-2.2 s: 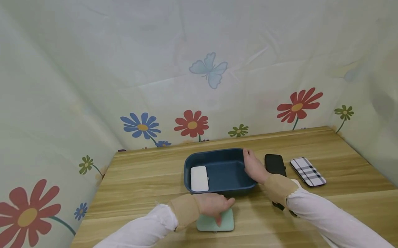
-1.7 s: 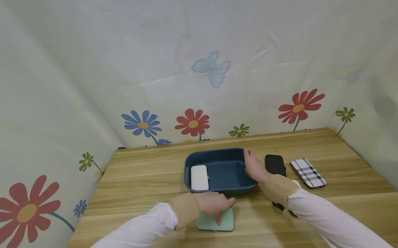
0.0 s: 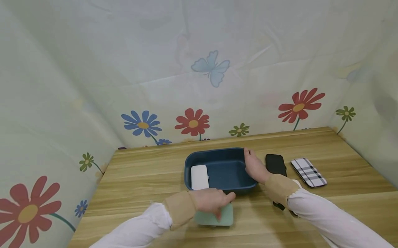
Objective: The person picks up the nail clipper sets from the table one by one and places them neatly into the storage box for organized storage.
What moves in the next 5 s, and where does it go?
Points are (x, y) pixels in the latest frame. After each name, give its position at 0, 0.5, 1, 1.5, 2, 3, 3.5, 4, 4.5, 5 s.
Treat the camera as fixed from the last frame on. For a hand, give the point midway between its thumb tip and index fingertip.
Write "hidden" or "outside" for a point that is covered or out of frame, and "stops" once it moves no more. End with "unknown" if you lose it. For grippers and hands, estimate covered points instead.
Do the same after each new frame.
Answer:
mint green nail clipper case: (215, 215) (215, 213) (218, 209) (220, 203) (219, 193) (216, 179) (214, 175) (210, 170) (210, 165) (211, 163)
left hand: (228, 209) (230, 207) (232, 201) (233, 193) (229, 180) (221, 166) (218, 161) (212, 158) stops

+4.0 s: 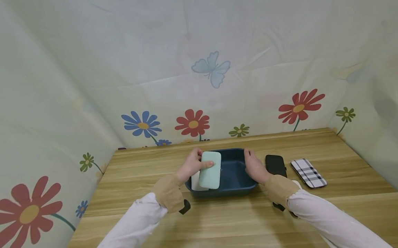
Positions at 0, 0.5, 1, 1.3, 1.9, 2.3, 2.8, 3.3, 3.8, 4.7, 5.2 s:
mint green nail clipper case: (210, 170) (210, 165) (212, 164) (212, 162) (213, 161) (215, 162) (215, 161) (216, 164) (217, 167) (217, 170) (218, 171)
left hand: (212, 159) (209, 156) (212, 155) (214, 154) (214, 153) (216, 154) (216, 153) (217, 156) (218, 159) (218, 161) (218, 163)

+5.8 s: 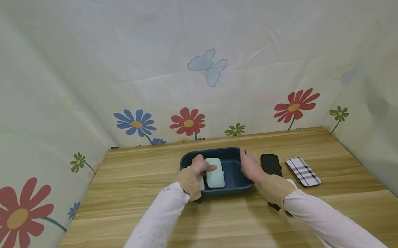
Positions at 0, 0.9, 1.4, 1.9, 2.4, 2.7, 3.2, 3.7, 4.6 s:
left hand: (214, 164) (216, 164) (215, 165) (216, 165) (215, 166) (214, 165) (214, 165) (212, 168) (205, 158)

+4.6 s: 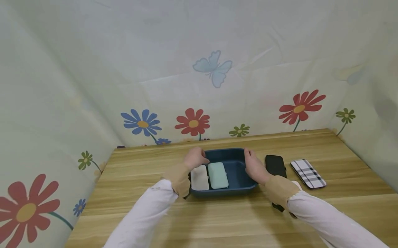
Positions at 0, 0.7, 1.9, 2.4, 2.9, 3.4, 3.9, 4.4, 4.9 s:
left hand: (210, 159) (199, 153) (198, 153) (197, 156) stops

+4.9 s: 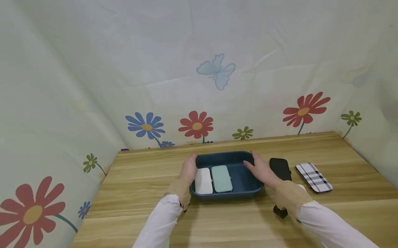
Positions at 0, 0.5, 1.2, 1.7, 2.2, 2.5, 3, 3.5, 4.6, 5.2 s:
black nail clipper case: (281, 170) (281, 170) (281, 170) (281, 170) (281, 170) (281, 170) (281, 170) (274, 172) (271, 170) (268, 168)
right hand: (250, 155) (255, 152) (264, 155) (267, 156) (274, 158) (279, 159) (282, 161) (280, 166) (279, 169) (278, 169)

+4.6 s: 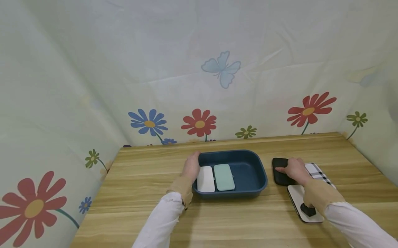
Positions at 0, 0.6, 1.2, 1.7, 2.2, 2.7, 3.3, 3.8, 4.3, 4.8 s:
right hand: (283, 170) (281, 169) (281, 167) (283, 165) (283, 164) (283, 165) (282, 166) (281, 165) (282, 163) (283, 161)

